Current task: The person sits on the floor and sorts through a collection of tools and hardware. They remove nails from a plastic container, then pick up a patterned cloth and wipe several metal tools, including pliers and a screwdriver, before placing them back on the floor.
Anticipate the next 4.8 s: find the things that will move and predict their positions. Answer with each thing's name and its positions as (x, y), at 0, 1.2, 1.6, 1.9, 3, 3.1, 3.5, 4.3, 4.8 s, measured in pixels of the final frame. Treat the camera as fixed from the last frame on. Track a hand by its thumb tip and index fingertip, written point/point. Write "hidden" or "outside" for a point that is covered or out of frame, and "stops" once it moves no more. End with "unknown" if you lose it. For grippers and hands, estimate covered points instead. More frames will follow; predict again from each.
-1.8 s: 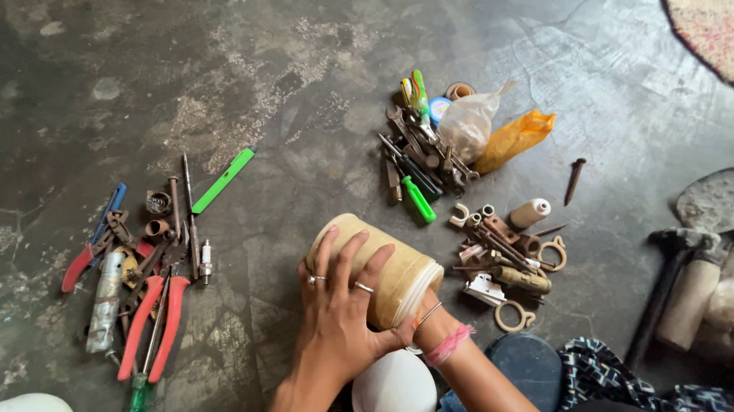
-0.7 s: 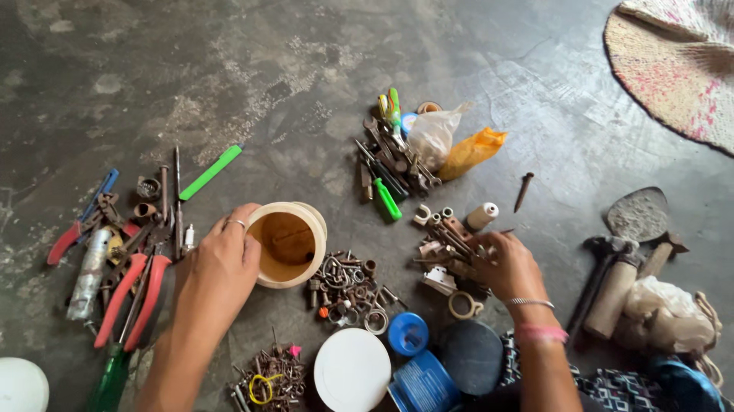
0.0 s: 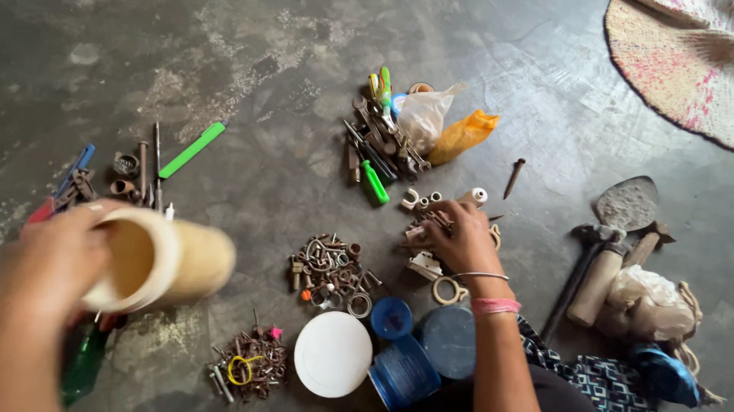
beige plastic jar: (155, 261) outside outside outside hidden hidden hidden hidden hidden
masonry trowel: (627, 207) (627, 207) (627, 207) (627, 207) (627, 207) (627, 207) (627, 207) (565, 170) (549, 171)
wooden-handled hammer: (599, 278) (599, 278) (599, 278) (599, 278) (599, 278) (599, 278) (602, 282) (560, 243) (556, 256)
black metal hammer: (570, 280) (570, 280) (570, 280) (570, 280) (570, 280) (570, 280) (570, 280) (544, 266) (533, 261)
left hand: (95, 241)/(118, 212) outside/(41, 271) outside outside (134, 199)/(132, 194) (193, 209)/(195, 197) (383, 264)/(373, 204) (378, 263)/(360, 189) (376, 263)/(358, 188)
right hand: (426, 226)/(430, 209) (290, 255)/(284, 239) (295, 287)/(283, 274) (287, 283)/(278, 272) (503, 201)/(507, 185) (548, 219)/(555, 206) (592, 253)/(655, 240) (529, 237)/(573, 199) (708, 272)/(730, 278)

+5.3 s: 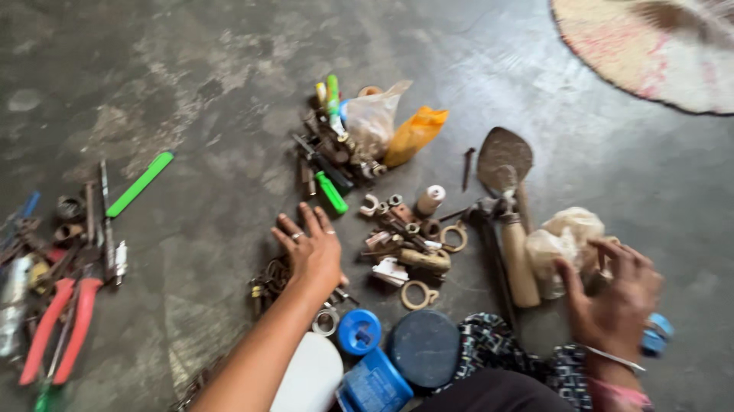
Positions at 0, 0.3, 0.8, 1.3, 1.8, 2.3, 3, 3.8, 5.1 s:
dark patterned cloth: (516, 355) (495, 342) (478, 291) (290, 328) (238, 305) (254, 290) (261, 309) (265, 305) (247, 267)
crumpled whitish plastic bag: (568, 246) (555, 256) (555, 256) (555, 256) (555, 256) (555, 256) (555, 256) hidden hidden
left hand: (342, 284)/(314, 208) (343, 288)/(314, 210) (361, 279)/(340, 232) (229, 287)/(228, 306) (147, 277)/(120, 296) (215, 311)/(250, 269) (230, 326)/(241, 286) (213, 278)/(240, 275) (216, 271)/(245, 251)
right hand: (560, 267)/(593, 247) (495, 352)/(494, 317) (399, 233)/(413, 208) (250, 322)/(249, 265) (306, 284)/(291, 268) (277, 288)/(260, 258) (296, 311)/(277, 275) (282, 317)/(235, 268) (271, 273)/(232, 226)

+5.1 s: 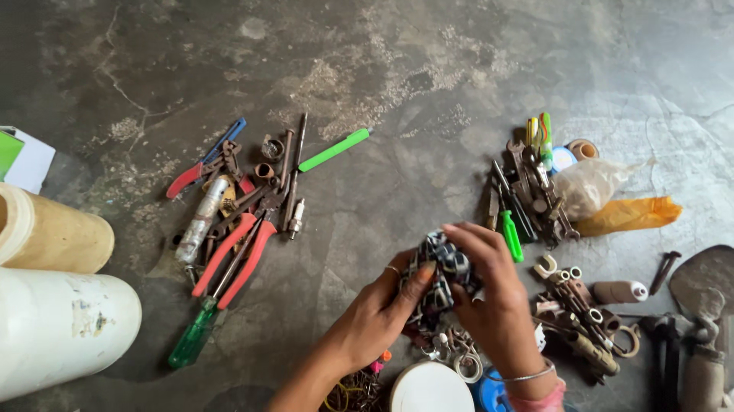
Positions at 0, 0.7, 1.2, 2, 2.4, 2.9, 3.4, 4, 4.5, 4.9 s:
dark patterned cloth: (438, 275) (406, 285) (411, 291) (423, 279) (426, 283) (424, 295) (411, 293) (425, 280) (425, 282) (415, 280)
red-handled pliers: (235, 254) (235, 254) (235, 254) (309, 258) (348, 260) (342, 266) stops
dark green-handled screwdriver: (197, 328) (197, 328) (197, 328) (231, 312) (230, 326) (229, 341) (268, 308) (315, 298) stops
green utility knife: (334, 150) (334, 150) (334, 150) (390, 156) (441, 179) (446, 184) stops
blue utility knife: (225, 141) (225, 141) (225, 141) (309, 131) (344, 138) stops
worn silver tube: (203, 219) (207, 204) (209, 195) (311, 191) (347, 195) (344, 213) (344, 213) (344, 213) (344, 213) (329, 210)
rusty cutters with red grip: (188, 179) (188, 179) (189, 166) (289, 158) (329, 163) (328, 171) stops
long rusty bolt: (286, 157) (286, 157) (286, 157) (369, 143) (417, 145) (449, 161) stops
long drill bit: (295, 169) (295, 169) (295, 169) (375, 217) (420, 197) (423, 209) stops
white spark plug: (296, 217) (296, 217) (296, 217) (383, 234) (405, 244) hidden hidden hidden hidden hidden
left hand: (422, 271)/(430, 252) (297, 219)/(283, 161) (240, 220)/(220, 158) (342, 217)/(329, 159) (379, 223)/(368, 165) (271, 282)/(268, 248) (263, 303)/(265, 300) (344, 220)/(342, 210) (345, 193)/(310, 137) (342, 193)/(327, 160)
right hand: (451, 288)/(449, 231) (397, 291)/(395, 263) (394, 288)/(395, 261) (410, 271)/(412, 243) (417, 269)/(418, 247) (409, 285)/(409, 257) (399, 285)/(398, 255) (417, 264)/(418, 244) (414, 269)/(413, 247) (407, 266)/(408, 245)

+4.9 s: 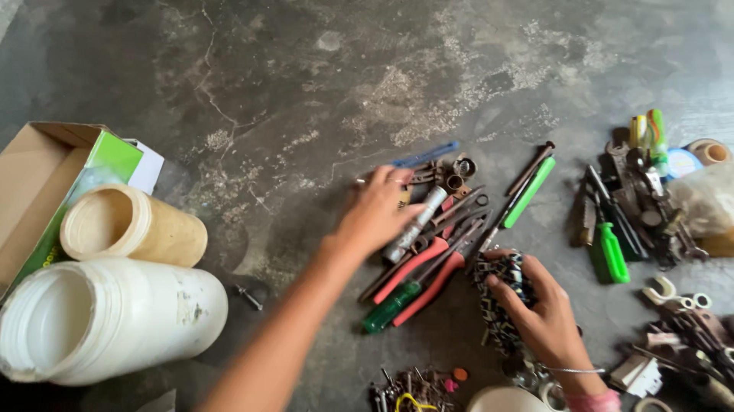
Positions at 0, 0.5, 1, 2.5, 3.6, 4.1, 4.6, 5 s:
dark patterned cloth: (502, 298) (506, 304) (508, 302) (626, 264) (584, 260) (589, 263) (539, 279) (558, 265)
silver bolt with nut: (248, 298) (260, 302) (370, 241) hidden (501, 249) (524, 253) (515, 244) (507, 236)
left hand: (422, 208)/(407, 175) (262, 275)/(263, 264) (359, 245)/(362, 228) (492, 254)/(480, 280) (517, 252)/(512, 277) (501, 258)/(487, 265) (501, 246)/(500, 280) (504, 240)/(503, 277)
right hand: (493, 283)/(493, 260) (495, 286)/(497, 261) (517, 280)/(502, 259) (625, 261)/(610, 240) (571, 261)/(595, 242) (572, 275)/(586, 240) (501, 303)/(531, 262) (532, 284)/(545, 259)

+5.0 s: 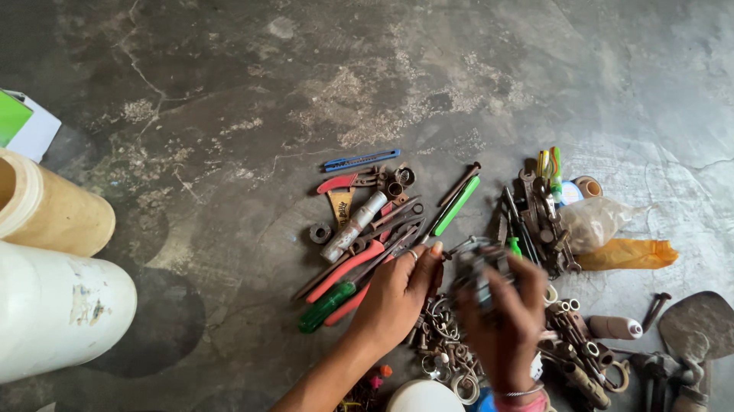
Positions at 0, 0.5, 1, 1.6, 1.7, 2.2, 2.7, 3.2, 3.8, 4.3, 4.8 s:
dark patterned cloth: (482, 272) (470, 287) (478, 288) (479, 294) (469, 297) (473, 300) (472, 305) (485, 293) (494, 288) stops
silver bolt with nut: (454, 250) (464, 260) (460, 266) (457, 266) (457, 270) (458, 263) (461, 260) (474, 272) (482, 267) stops
left hand: (436, 247)/(432, 282) (446, 246)/(431, 282) (448, 256)/(430, 281) (476, 276)/(468, 258) (482, 285)/(476, 261) (462, 268)/(454, 253) (466, 257)/(455, 248) (470, 262)/(449, 266) (473, 263)/(457, 259) (471, 270)/(457, 255) (477, 268)/(463, 258)
right hand: (457, 289)/(471, 266) (492, 272)/(479, 250) (469, 276)/(474, 260) (471, 280)/(480, 264) (466, 282)/(471, 265) (466, 281)/(472, 265) (474, 280)/(474, 269) (480, 280)/(491, 265) (490, 275)/(499, 263) (495, 274)/(501, 262) (496, 272)/(504, 262)

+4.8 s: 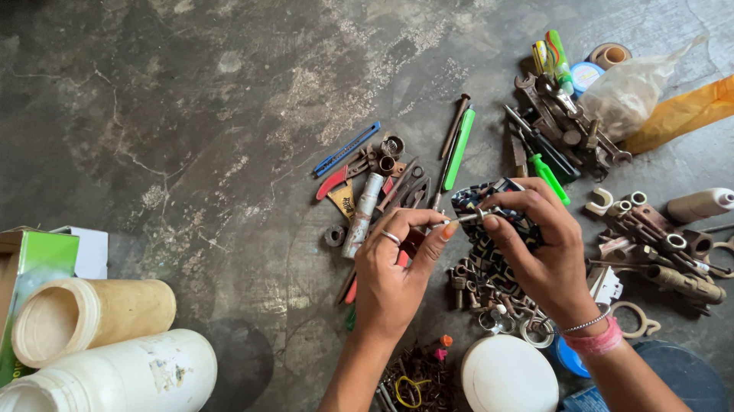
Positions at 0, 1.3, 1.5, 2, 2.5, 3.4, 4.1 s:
dark patterned cloth: (493, 232) (492, 238) (493, 236) (496, 230) (505, 242) (506, 234) (494, 234)
silver bolt with nut: (463, 217) (457, 222) (458, 223) (469, 225) (476, 242) (480, 235) (474, 236)
left hand: (449, 228)/(438, 221) (443, 232)/(430, 223) (442, 234)/(431, 222) (455, 237)/(448, 238) (451, 246)/(450, 247) (465, 247)/(459, 245) (477, 251)/(458, 238)
right hand: (487, 220)/(492, 206) (479, 223)/(488, 204) (480, 223)/(486, 205) (495, 222)/(498, 208) (502, 241)/(509, 227) (506, 229)/(508, 217) (488, 235)/(489, 214)

